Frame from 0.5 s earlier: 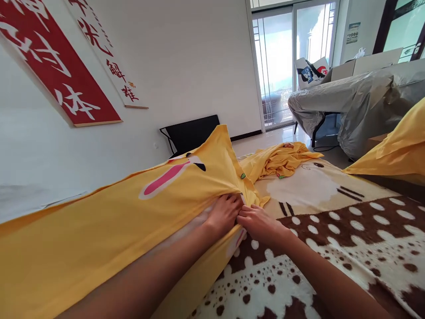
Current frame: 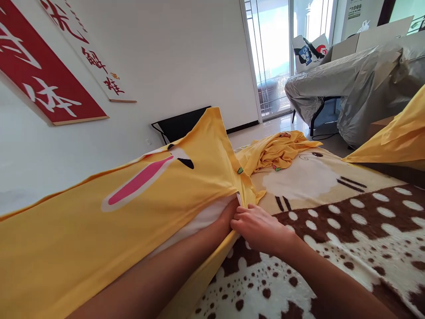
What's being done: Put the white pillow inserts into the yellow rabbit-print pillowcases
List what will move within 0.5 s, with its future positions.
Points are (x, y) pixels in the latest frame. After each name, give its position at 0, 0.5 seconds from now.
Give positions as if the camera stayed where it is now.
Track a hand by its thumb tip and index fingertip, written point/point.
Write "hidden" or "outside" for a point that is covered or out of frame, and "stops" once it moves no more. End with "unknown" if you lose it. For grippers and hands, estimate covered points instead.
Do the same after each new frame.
yellow rabbit-print pillowcase: (120, 226) (101, 229)
white pillow insert: (193, 226) (170, 273)
left hand: (246, 215)/(248, 211) (226, 223)/(219, 229)

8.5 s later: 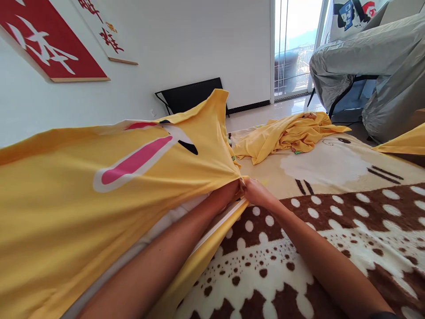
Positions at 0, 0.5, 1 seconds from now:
yellow rabbit-print pillowcase: (116, 208) (102, 207) (62, 221)
white pillow insert: hidden (163, 221) (132, 245)
right hand: (247, 191)/(240, 194) (241, 188)/(239, 192) (241, 174)/(239, 173)

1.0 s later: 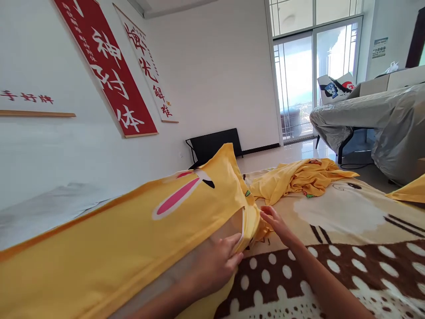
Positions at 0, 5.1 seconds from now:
yellow rabbit-print pillowcase: (139, 244) (192, 249)
right hand: (258, 215)/(256, 214) (374, 189)/(383, 204)

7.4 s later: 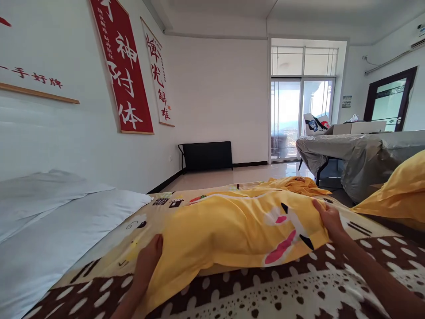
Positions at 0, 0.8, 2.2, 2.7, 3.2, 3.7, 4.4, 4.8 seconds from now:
yellow rabbit-print pillowcase: (236, 229) (247, 247) (240, 236) (240, 229) (226, 198) (227, 195) (230, 194) (232, 194)
white pillow insert: hidden (244, 209) (237, 213) (231, 210) (222, 226) (229, 213) (249, 212) hidden
left hand: (169, 240)/(172, 244) (240, 210)/(235, 216) (194, 213)/(191, 211) (182, 207)/(183, 207) unknown
right hand: (316, 203)/(313, 207) (269, 212)/(265, 209) (285, 209)/(283, 213) (292, 196)/(291, 201) (293, 205)/(290, 206) (291, 204)/(288, 206) (292, 200)/(295, 204) (291, 201)/(294, 204)

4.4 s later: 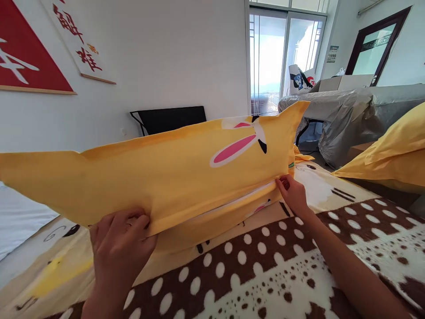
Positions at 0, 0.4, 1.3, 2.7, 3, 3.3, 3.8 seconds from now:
yellow rabbit-print pillowcase: (186, 186) (187, 187) (193, 178) (201, 174) stops
left hand: (144, 222)/(149, 226) (166, 231)/(162, 247) (250, 181)/(255, 183) (264, 181)/(265, 185) (269, 183)/(275, 182) (286, 194)/(291, 187) (283, 194)/(288, 182)
right hand: (277, 180)/(280, 183) (276, 181)/(280, 184) (284, 173)/(280, 179) (283, 170)/(285, 177) (284, 169)/(286, 176) (284, 166)/(285, 175) (285, 165)/(286, 173)

